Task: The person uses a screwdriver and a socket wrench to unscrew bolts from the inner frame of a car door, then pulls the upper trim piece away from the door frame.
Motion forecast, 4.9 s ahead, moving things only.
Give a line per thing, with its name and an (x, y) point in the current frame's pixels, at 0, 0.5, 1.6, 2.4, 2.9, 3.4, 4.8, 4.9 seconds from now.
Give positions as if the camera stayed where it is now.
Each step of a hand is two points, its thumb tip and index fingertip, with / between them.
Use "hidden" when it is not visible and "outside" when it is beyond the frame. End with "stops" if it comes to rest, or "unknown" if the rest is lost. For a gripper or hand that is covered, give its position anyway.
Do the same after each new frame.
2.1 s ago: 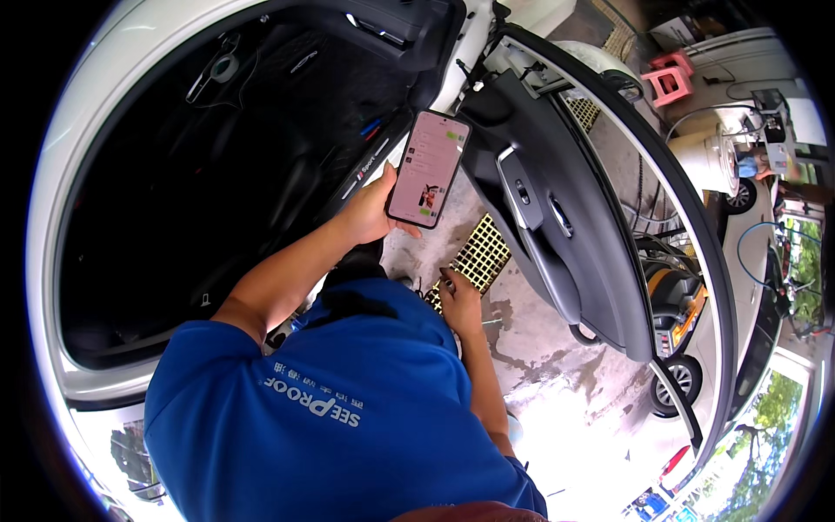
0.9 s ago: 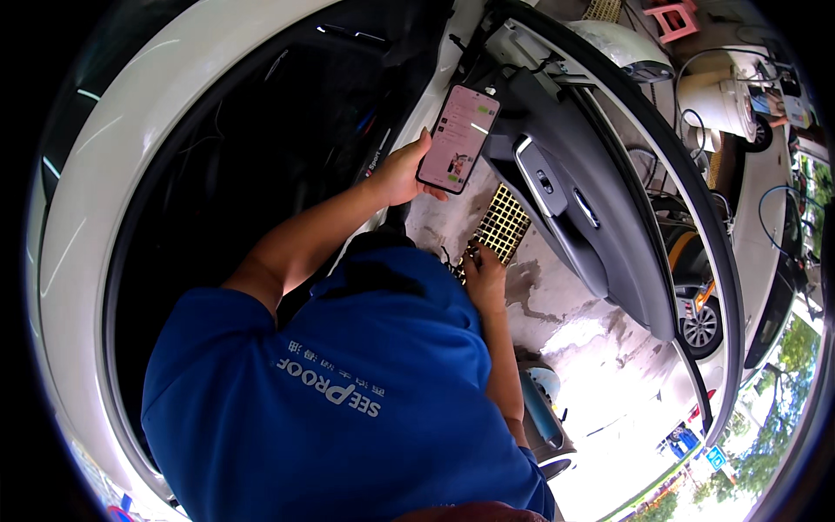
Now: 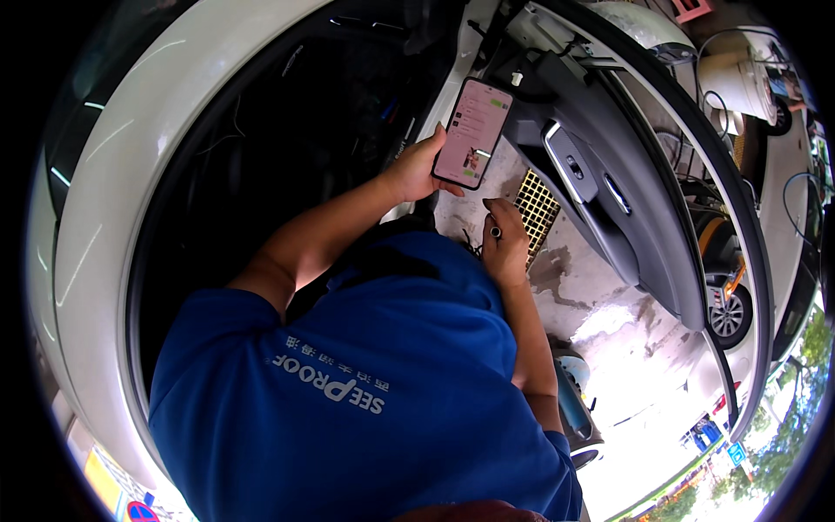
black smartphone with lit screen: (472, 133) (476, 139) (452, 141) (450, 141) (397, 146) (331, 182) (306, 190) (306, 190)
silver L-shaped socket wrench: (496, 232) (470, 234) (478, 235) (480, 237) (485, 240) (484, 245) (494, 252) (497, 251)
left hand: (437, 124)/(473, 139) (442, 129)/(474, 145) (423, 138)/(457, 150) (422, 139)/(455, 149) (379, 146)/(410, 150) (317, 186)/(333, 178) (387, 212)/(388, 217) (402, 210)/(402, 214)
right hand: (492, 219)/(490, 201) (478, 228)/(465, 205) (483, 234)/(472, 218) (485, 234)/(476, 222) (486, 237)/(475, 223) (483, 242)/(473, 233) (493, 257)/(492, 243) (492, 252)/(491, 243)

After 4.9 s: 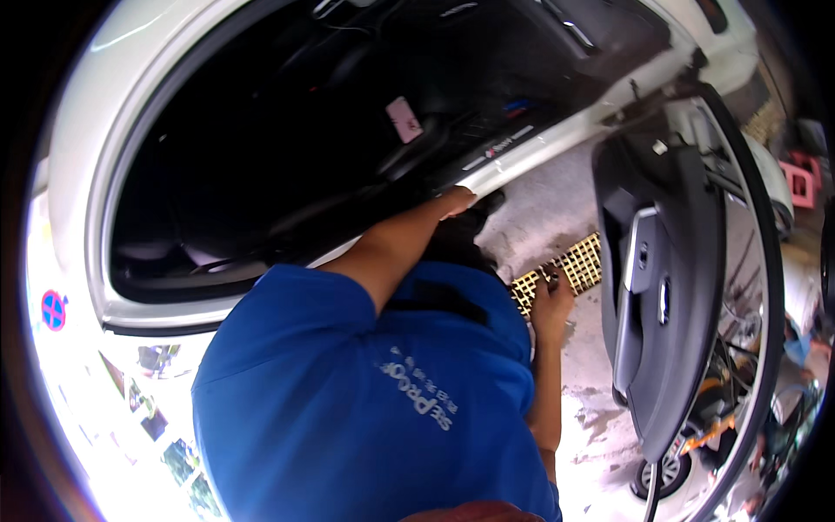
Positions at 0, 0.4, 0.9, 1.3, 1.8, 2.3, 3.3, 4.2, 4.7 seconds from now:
silver L-shaped socket wrench: (548, 281) (553, 307) (589, 296) (680, 266) (704, 196) (699, 191) (702, 169) (697, 131) (701, 127)
left hand: (474, 195)/(471, 199) (597, 144)/(598, 135) (703, 184)/(705, 177) (698, 179)/(684, 164) (689, 150)/(691, 157) (695, 167)/(689, 165) (688, 166)/(689, 163) (689, 158)/(693, 153) (692, 149)/(688, 150)
right hand: (544, 279)/(546, 271) (569, 290)/(561, 289) (584, 289)/(576, 289) (680, 253)/(678, 252) (704, 198)/(704, 192) (708, 202)/(712, 194) (715, 176)/(715, 177) (705, 114)/(702, 119) (708, 121)/(712, 133)

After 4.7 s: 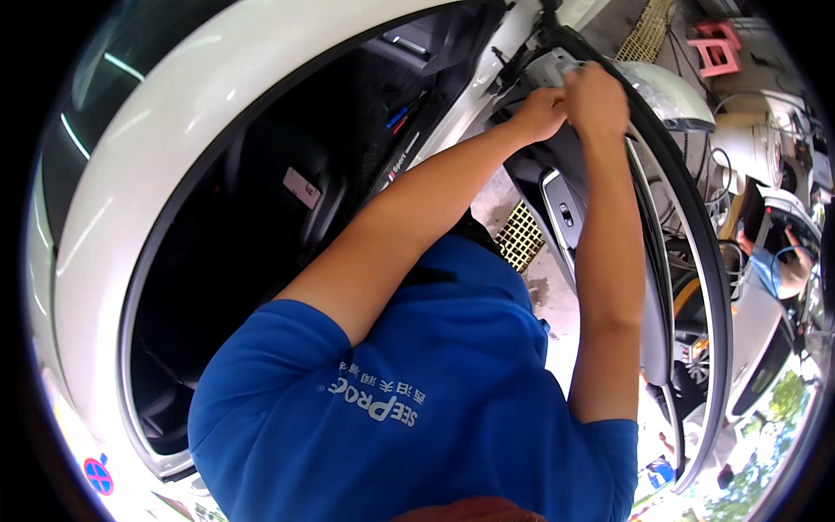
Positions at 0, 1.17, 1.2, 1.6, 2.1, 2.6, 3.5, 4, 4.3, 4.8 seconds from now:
silver L-shaped socket wrench: (574, 78) (597, 105) (598, 104) (597, 103) (599, 107) (585, 73) (501, 7) (614, 152) (614, 146) (606, 147)
left hand: (573, 104)/(570, 105) (590, 88)/(584, 71) (590, 87)/(583, 71) (581, 75)/(586, 75) (580, 77)/(588, 70) (572, 64)/(582, 73) (578, 93)/(580, 84) (591, 119)/(599, 108) (602, 124)/(599, 113) (598, 119)/(594, 114)
right hand: (577, 75)/(588, 81) (603, 118)/(611, 120) (602, 117)/(611, 120) (599, 109)/(605, 105) (606, 116)/(600, 111) (573, 65)/(583, 63) (501, 13)/(516, 20) (628, 165)/(623, 160) (624, 155)/(620, 150) (620, 161)/(616, 155)

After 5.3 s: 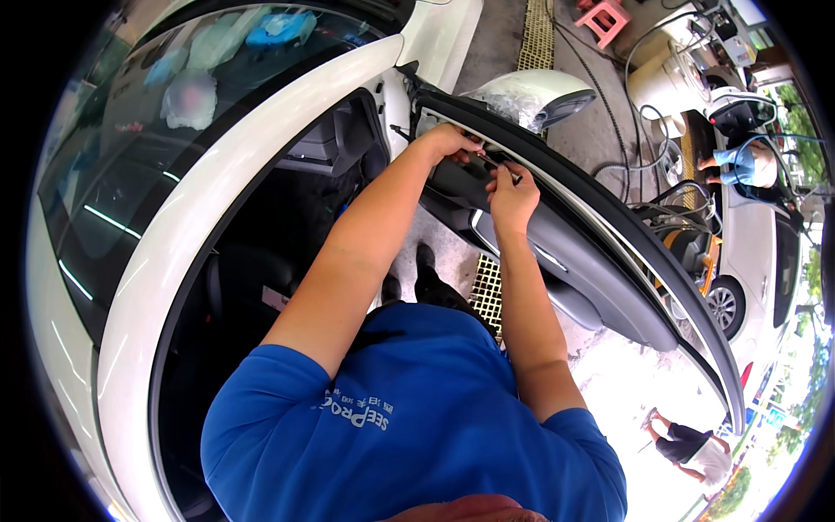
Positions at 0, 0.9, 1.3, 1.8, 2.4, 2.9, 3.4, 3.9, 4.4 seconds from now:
silver L-shaped socket wrench: (494, 164) (468, 144) (495, 171) (497, 167) (467, 146) (497, 170) (493, 165) (493, 167) (475, 147)
right hand: (500, 167)/(500, 166) (435, 138)/(438, 133) (506, 179)/(508, 178) (511, 173)/(509, 170) (441, 152)/(444, 138) (512, 182)/(512, 176) (512, 178)/(510, 172) (504, 178)/(503, 172) (472, 168)/(479, 158)

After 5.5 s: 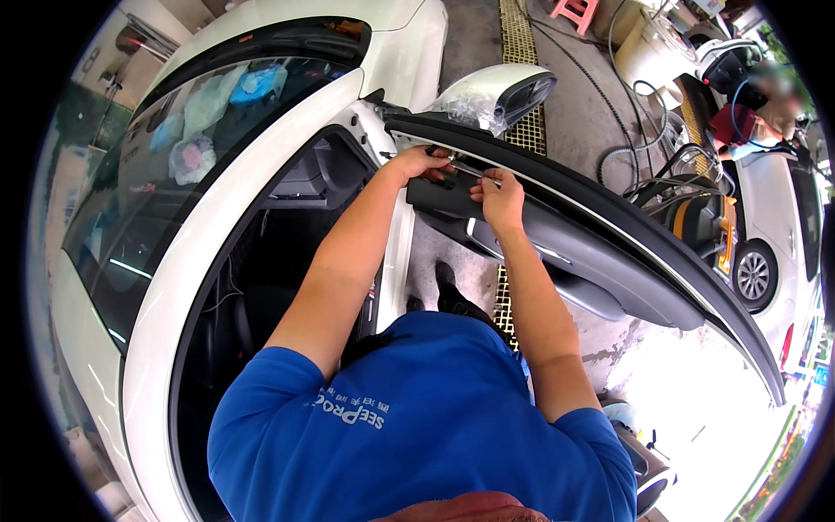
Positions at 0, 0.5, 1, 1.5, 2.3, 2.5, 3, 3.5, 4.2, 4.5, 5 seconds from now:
silver L-shaped socket wrench: (471, 171) (460, 168) (437, 156) (424, 152) (473, 176) (487, 173) (493, 173) (490, 178) (475, 170) (472, 172) (433, 144)
left hand: (448, 160)/(449, 159) (443, 158)/(442, 152) (439, 152)/(443, 149) (436, 155)/(438, 150) (438, 156)/(438, 153) (449, 144)/(454, 145) (453, 141)/(457, 140) (445, 149)/(451, 148) (449, 150)/(455, 149) (451, 149)/(458, 148) (425, 147)/(440, 146)
right hand: (485, 179)/(484, 175) (471, 176)/(471, 173) (417, 171)/(418, 160) (404, 162)/(409, 155) (478, 184)/(481, 177) (495, 171)/(496, 173) (512, 168)/(507, 168) (500, 177)/(499, 176) (478, 167)/(480, 170) (466, 175)/(473, 170) (398, 136)/(399, 135)

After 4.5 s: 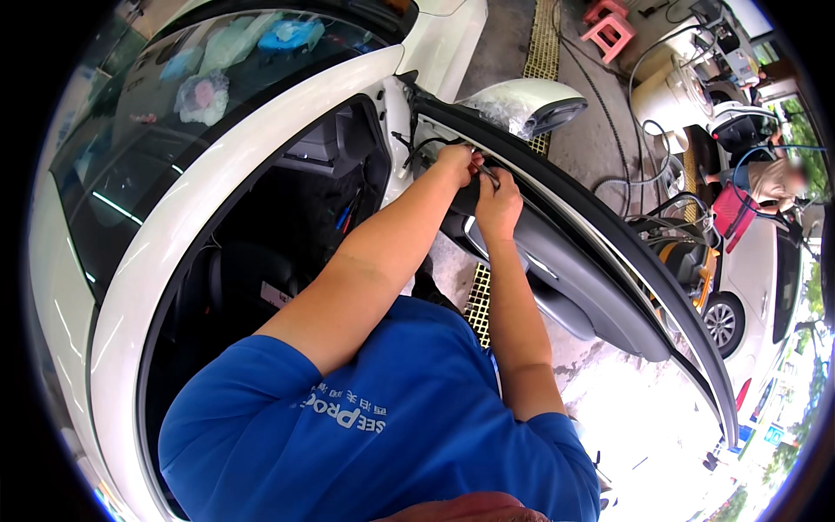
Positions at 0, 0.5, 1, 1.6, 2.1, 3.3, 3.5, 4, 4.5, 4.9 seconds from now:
silver L-shaped socket wrench: (487, 171) (456, 136) (449, 137) (422, 161) (610, 146) (484, 238) (455, 264) (519, 216) (618, 129) (598, 96)
left hand: (468, 144)/(475, 145) (445, 137)/(460, 139) (468, 151)/(471, 147) (475, 142)/(475, 140) (481, 137)/(480, 139) (462, 138)/(471, 137) (460, 134)/(462, 136) (479, 136)/(480, 138) (479, 139)/(475, 140) (490, 140)/(491, 141)
right hand: (485, 174)/(492, 170) (427, 120)/(427, 120) (414, 123)/(413, 122) (399, 167)/(417, 153) (609, 147)/(618, 143) (490, 227)/(485, 230) (459, 249)/(450, 252) (514, 209)/(502, 215) (615, 141)/(619, 141) (609, 107)/(592, 86)

